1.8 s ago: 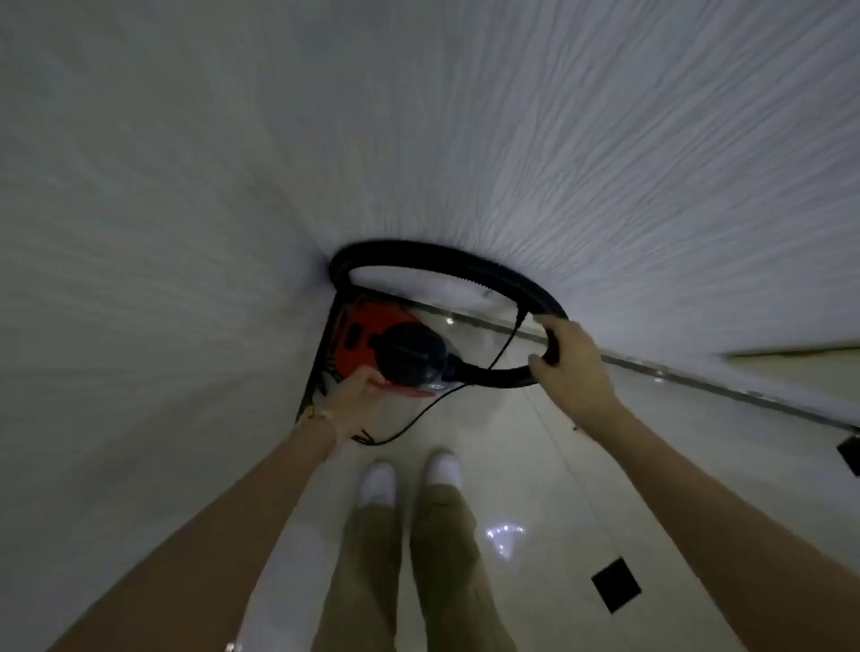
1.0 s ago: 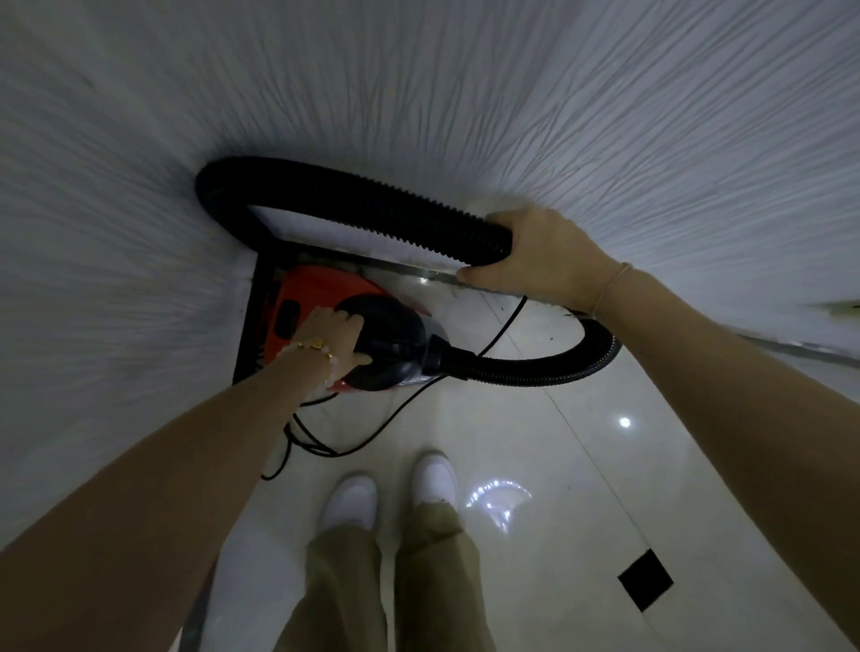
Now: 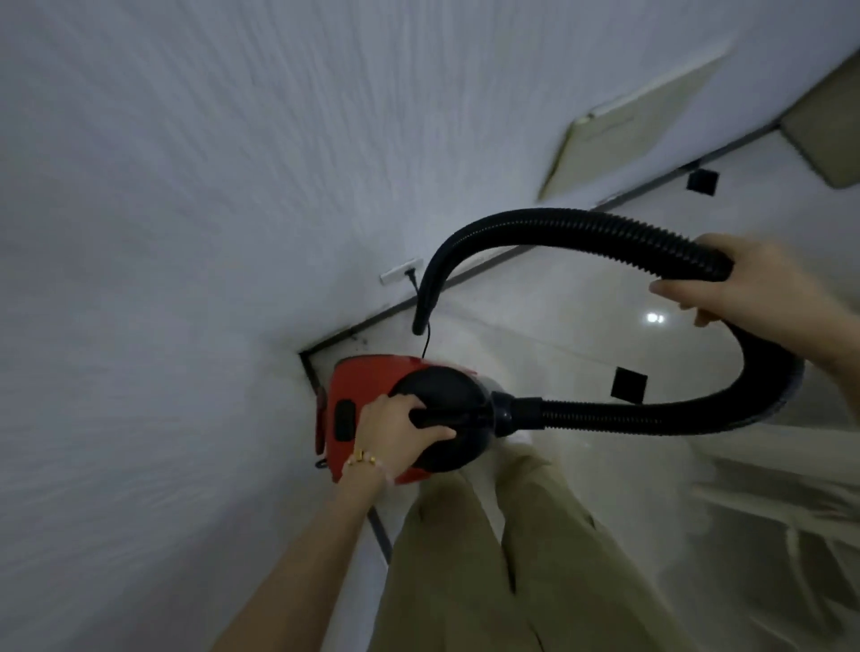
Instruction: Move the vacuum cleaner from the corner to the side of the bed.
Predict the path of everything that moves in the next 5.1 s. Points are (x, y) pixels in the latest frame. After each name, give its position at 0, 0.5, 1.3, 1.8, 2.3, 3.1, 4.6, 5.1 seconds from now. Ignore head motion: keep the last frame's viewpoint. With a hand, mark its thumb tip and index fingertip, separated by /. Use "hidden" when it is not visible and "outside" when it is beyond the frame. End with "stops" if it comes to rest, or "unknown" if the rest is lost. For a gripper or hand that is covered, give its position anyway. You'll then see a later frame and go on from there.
red and black canister vacuum cleaner: (403, 414) (659, 336) outside outside outside outside outside outside
black ribbed vacuum hose: (658, 251) outside outside outside outside outside outside outside
left hand: (457, 424)/(431, 415) (711, 345)/(663, 321) outside outside outside outside outside unknown
right hand: (650, 287)/(665, 279) outside outside outside outside outside outside outside

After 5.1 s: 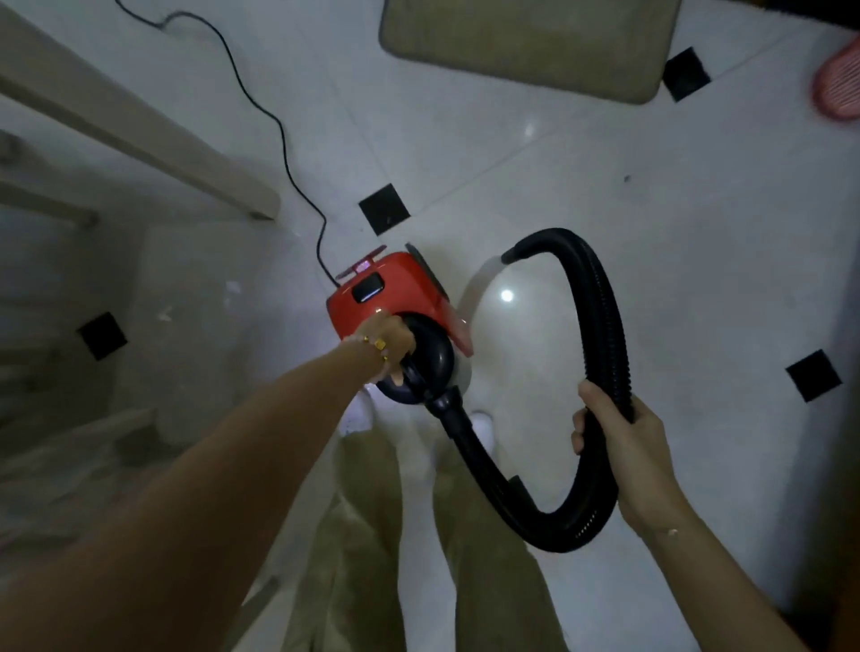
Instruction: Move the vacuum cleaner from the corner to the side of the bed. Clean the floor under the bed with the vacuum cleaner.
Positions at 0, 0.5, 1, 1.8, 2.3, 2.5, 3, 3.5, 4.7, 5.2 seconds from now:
red and black canister vacuum cleaner: (375, 312) (428, 339) (426, 344) (435, 304) stops
black ribbed vacuum hose: (609, 376) (539, 373) (528, 356) (512, 345) (493, 357) (468, 360) (392, 404) (286, 428) (269, 334) (267, 326)
right hand: (578, 379)/(580, 397) (520, 398)/(524, 412) (510, 375)/(510, 386) (494, 369)/(495, 379) (478, 381)/(486, 394) (458, 395)/(467, 404) (417, 462)/(427, 450) (302, 474)/(302, 454) (254, 348)/(260, 340) (253, 338)/(262, 336)

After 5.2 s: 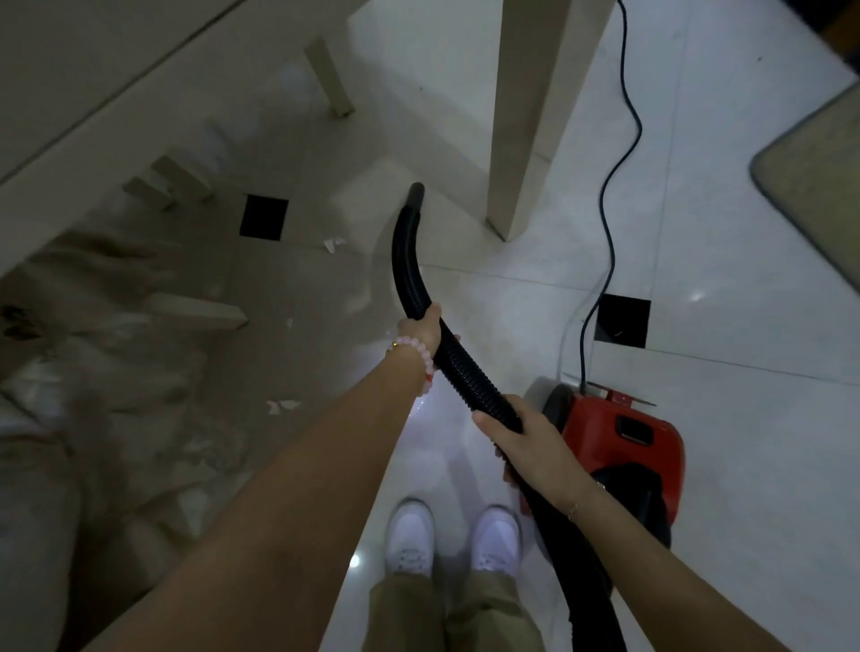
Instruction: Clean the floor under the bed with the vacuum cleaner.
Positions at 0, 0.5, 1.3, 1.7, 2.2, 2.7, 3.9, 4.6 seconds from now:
black ribbed vacuum hose: (477, 390) (475, 375) (472, 498) (461, 563) (454, 547) (463, 536) (466, 600) (450, 609)
left hand: (441, 298)/(442, 331) (460, 301)/(440, 310) (450, 416)/(446, 417) (432, 461)/(433, 470) (424, 446)/(423, 456) (433, 436)/(429, 448) (427, 491)/(404, 468) (389, 502)/(368, 491)
right hand: (474, 412)/(477, 410) (466, 398)/(473, 385) (463, 542)/(478, 508) (452, 631)/(465, 590) (444, 611)/(454, 569) (454, 594)/(466, 545) outside/(467, 627) outside/(450, 637)

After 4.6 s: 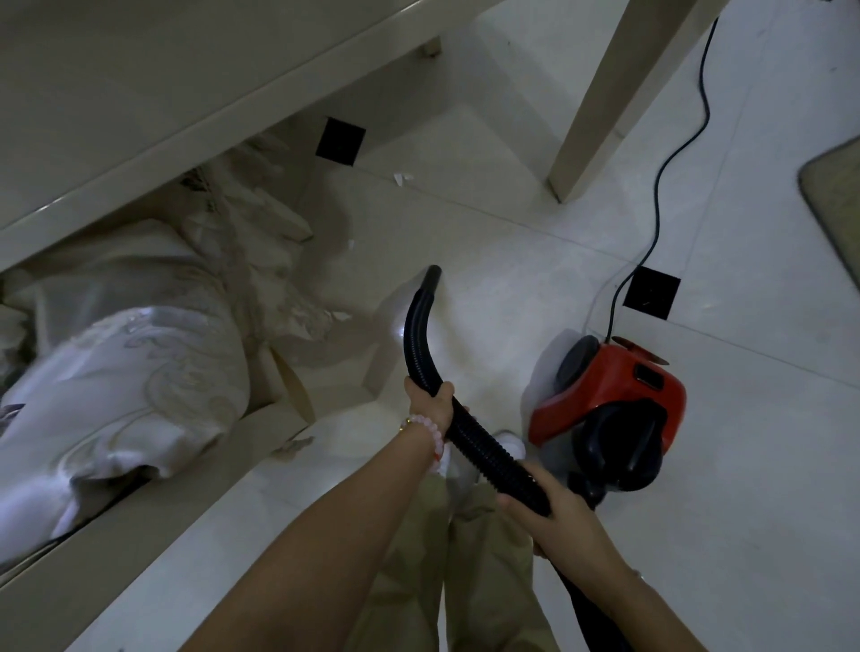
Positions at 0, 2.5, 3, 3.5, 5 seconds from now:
black ribbed vacuum hose: (494, 461) (428, 337) (458, 349) (471, 345) (458, 334)
right hand: (496, 498)/(498, 472) (421, 348)/(429, 342) (450, 360)/(458, 351) (464, 356)/(472, 348) (446, 342)/(456, 334)

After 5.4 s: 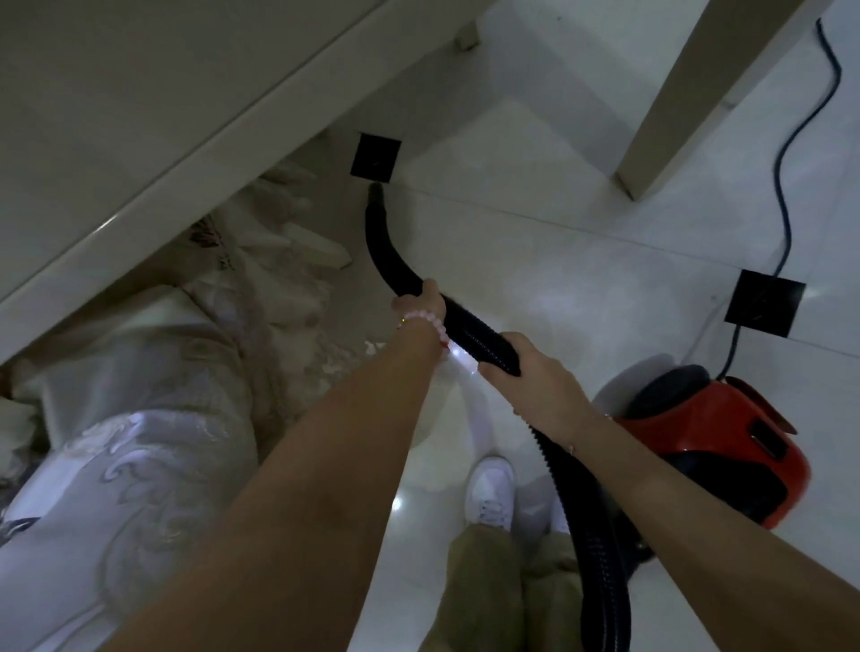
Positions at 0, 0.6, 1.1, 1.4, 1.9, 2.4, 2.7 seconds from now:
black ribbed vacuum hose: (486, 345) (471, 343) (503, 385) (541, 406) (567, 459) (532, 546) (548, 573)
right hand: (481, 358)/(489, 339) (459, 353)/(459, 332) (492, 407)/(491, 395) (538, 430)/(537, 434) (570, 498)/(561, 492) (540, 607)/(532, 580) (568, 638)/(558, 616)

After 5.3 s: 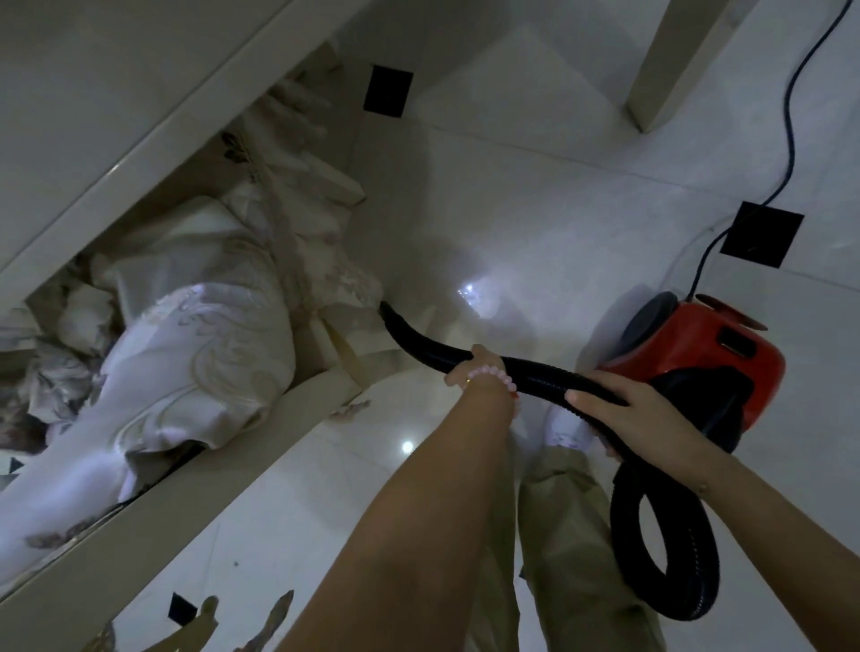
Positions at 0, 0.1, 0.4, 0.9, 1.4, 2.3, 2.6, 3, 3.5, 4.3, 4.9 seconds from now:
black ribbed vacuum hose: (554, 383) (564, 376) (568, 360) (549, 336) (531, 325) (531, 299) (499, 266) (496, 255) (555, 268) (599, 350) (609, 371)
right hand: (568, 392)/(558, 380) (585, 381)/(574, 372) (584, 357)/(571, 353) (556, 335)/(549, 333) (535, 327)/(534, 324) (531, 307)/(532, 303) (490, 267)/(497, 257) (477, 243)/(486, 219) (540, 259)/(538, 249) (602, 346)/(598, 329) (615, 370)/(615, 357)

